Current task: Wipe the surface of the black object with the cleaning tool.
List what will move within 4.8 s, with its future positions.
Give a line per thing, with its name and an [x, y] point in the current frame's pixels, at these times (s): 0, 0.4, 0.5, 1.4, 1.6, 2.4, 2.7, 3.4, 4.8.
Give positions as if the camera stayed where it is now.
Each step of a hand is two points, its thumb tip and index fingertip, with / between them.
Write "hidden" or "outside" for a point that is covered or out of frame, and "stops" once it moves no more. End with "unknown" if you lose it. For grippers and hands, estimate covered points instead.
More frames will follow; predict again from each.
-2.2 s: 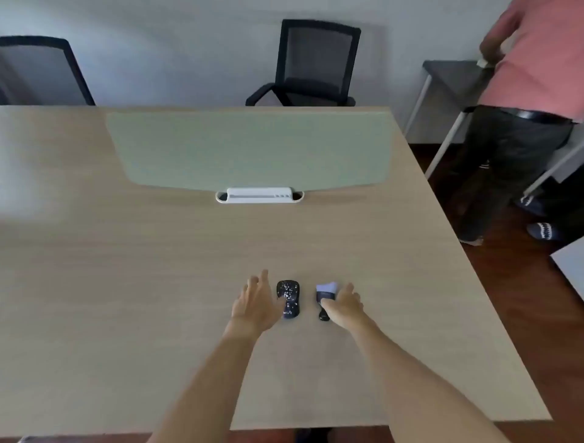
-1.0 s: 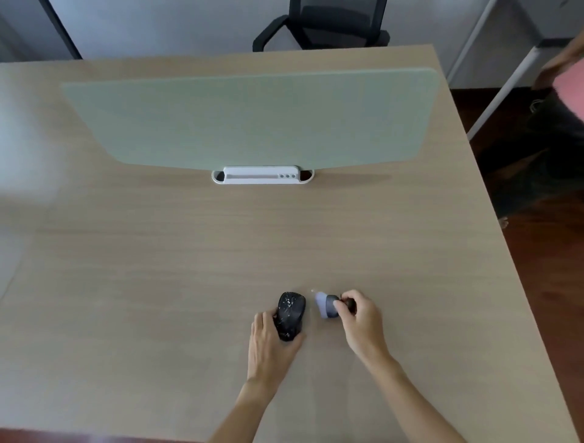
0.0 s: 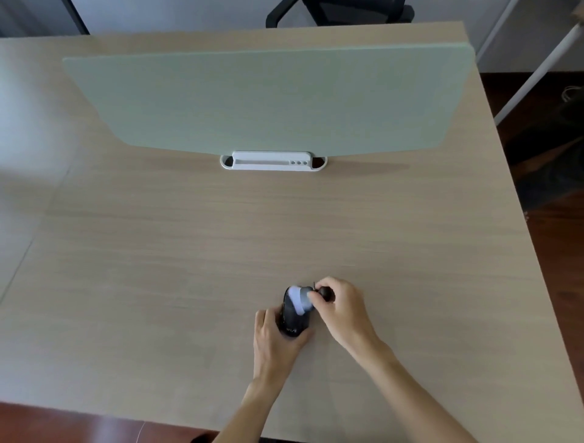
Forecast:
black computer mouse: [293, 316] [296, 312] [295, 313] [294, 308] [295, 302] [294, 301] [291, 307] stops
small black brush with pale purple bristles: [308, 297] [306, 293] [304, 297] [320, 298] [305, 321] [299, 319] [310, 304] [295, 299] [310, 278]
left hand: [313, 329]/[290, 315] [311, 329]/[289, 316] [312, 331]/[289, 315] [311, 337]/[286, 314] [306, 334]/[286, 310] [310, 331]/[285, 315] [306, 333]/[284, 317] [306, 336]/[285, 320] [304, 337]/[279, 325]
right hand: [314, 294]/[317, 298] [314, 292]/[316, 294] [313, 294]/[315, 298] [335, 298]/[333, 300] [316, 315]/[318, 320] [307, 310]/[308, 315] [322, 298]/[321, 302] [304, 291]/[306, 296] [317, 266]/[316, 272]

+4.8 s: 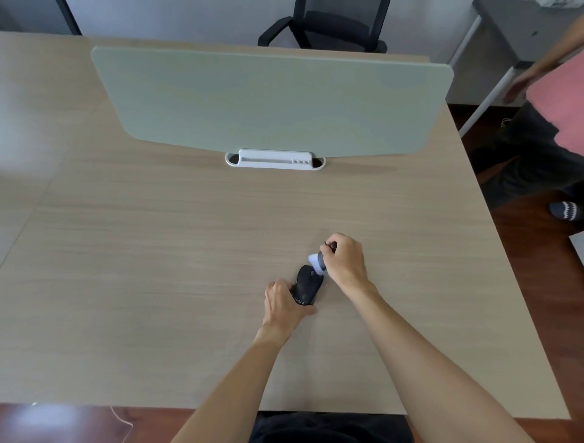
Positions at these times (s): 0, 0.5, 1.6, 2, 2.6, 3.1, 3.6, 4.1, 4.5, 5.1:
black computer mouse: [308, 284] [304, 285] [305, 291] [305, 288] [303, 292] [300, 295] [307, 282] stops
small black brush with pale purple bristles: [322, 258] [323, 279] [324, 279] [321, 295] [336, 295] [317, 304] [311, 303] [333, 283] [332, 277] [313, 295]
left hand: [319, 312]/[296, 300] [321, 311]/[297, 299] [317, 318]/[298, 270] [307, 322]/[309, 269] [294, 309]/[308, 271] [282, 294]/[310, 279] [295, 292]/[290, 275] [306, 304]/[287, 279] [306, 304]/[287, 278] [306, 303]/[290, 284]
right hand: [328, 247]/[327, 253] [332, 273]/[333, 274] [334, 271]/[334, 277] [329, 291]/[332, 295] [338, 294]/[341, 300] [325, 302]/[330, 309] [315, 308]/[323, 316] [335, 288]/[341, 297] [340, 278]/[343, 283] [322, 287]/[328, 291]

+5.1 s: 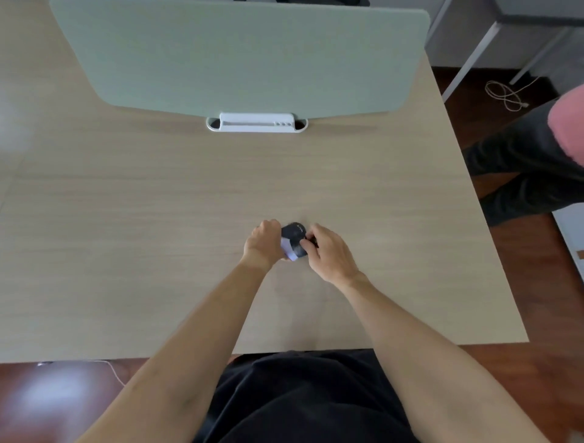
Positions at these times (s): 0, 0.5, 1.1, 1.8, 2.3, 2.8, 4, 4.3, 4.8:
black computer mouse: [292, 236] [285, 241] [286, 243] [287, 244] [287, 248] [277, 235] stops
small black brush with pale purple bristles: [298, 247] [300, 234] [305, 233] [314, 233] [300, 243] [296, 239] [286, 224] [282, 219] [286, 229]
left hand: [293, 256]/[277, 239] [294, 258]/[271, 242] [291, 263]/[272, 243] [291, 262]/[273, 244] [282, 265]/[279, 241] [283, 249]/[279, 218] [286, 249]/[274, 236] [288, 250]/[275, 236] [288, 253]/[265, 226]
right hand: [307, 239]/[313, 243] [306, 229]/[311, 234] [310, 225]/[314, 232] [316, 230]/[325, 237] [303, 239]/[311, 242] [301, 234]/[307, 238] [295, 223]/[295, 222] [292, 217]/[292, 217] [292, 224]/[292, 224]

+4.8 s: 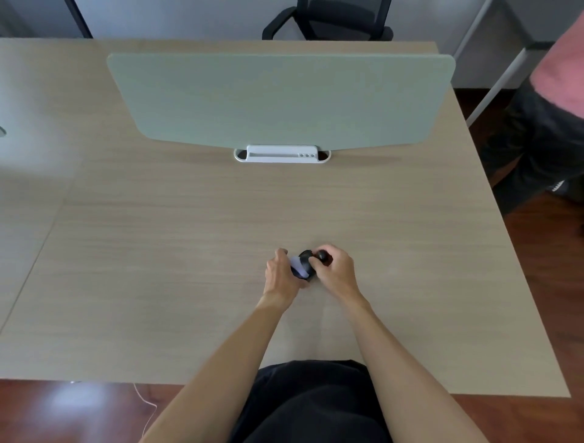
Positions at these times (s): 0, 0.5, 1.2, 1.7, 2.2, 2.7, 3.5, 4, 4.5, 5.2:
small black brush with pale purple bristles: [308, 263] [325, 260] [304, 264] [317, 264] [311, 266] [310, 266] [306, 267] [326, 266] [323, 263] [308, 265]
right hand: [314, 259]/[314, 258] [330, 260]/[330, 260] [310, 258]/[314, 262] [325, 258]/[327, 261] [321, 264]/[323, 264] [318, 260]/[320, 263] [311, 259]/[313, 261] [333, 266]/[335, 266] [330, 263]/[331, 265] [315, 259]/[317, 264]

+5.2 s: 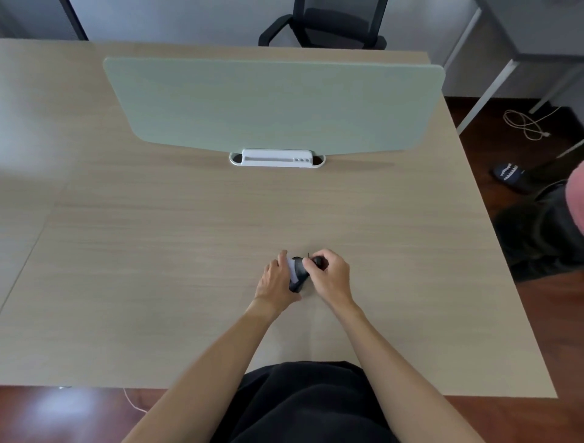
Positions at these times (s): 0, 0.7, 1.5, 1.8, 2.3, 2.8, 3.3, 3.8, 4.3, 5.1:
small black brush with pale purple bristles: [302, 268] [321, 265] [319, 265] [313, 272] [318, 269] [310, 269] [308, 279] [308, 279] [310, 275] [304, 278]
left hand: [301, 297]/[284, 254] [307, 296]/[278, 268] [294, 290]/[284, 271] [283, 292]/[285, 272] [276, 295]/[273, 260] [294, 290]/[274, 262] [298, 296]/[277, 264] [289, 299]/[283, 261] [305, 297]/[284, 268] [283, 292]/[285, 267]
right hand: [309, 262]/[311, 267] [323, 264]/[328, 270] [323, 264]/[325, 267] [318, 269]/[320, 273] [323, 265]/[325, 270] [315, 265]/[317, 269] [312, 274]/[318, 278] [313, 274]/[318, 276] [314, 272]/[319, 275] [311, 277]/[316, 278]

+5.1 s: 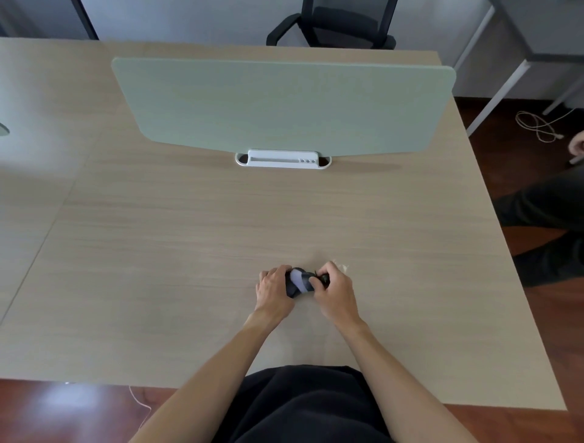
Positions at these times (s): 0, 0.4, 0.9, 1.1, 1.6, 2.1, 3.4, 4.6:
black computer mouse: [294, 283] [294, 282] [295, 287] [297, 287] [295, 287] [291, 286] [297, 292] [300, 296]
small black brush with pale purple bristles: [308, 281] [306, 284] [314, 279] [317, 274] [318, 274] [306, 276] [300, 272] [303, 280]
left hand: [286, 294]/[289, 269] [288, 299]/[286, 274] [283, 300]/[291, 273] [280, 298]/[289, 272] [291, 300]/[287, 264] [304, 301]/[277, 272] [306, 314]/[276, 264] [303, 307]/[292, 281]
right hand: [315, 280]/[320, 281] [311, 285]/[318, 286] [318, 277]/[325, 280] [321, 270]/[324, 275] [323, 269]/[326, 272] [307, 272]/[310, 274] [303, 268]/[308, 272] [304, 278]/[311, 280]

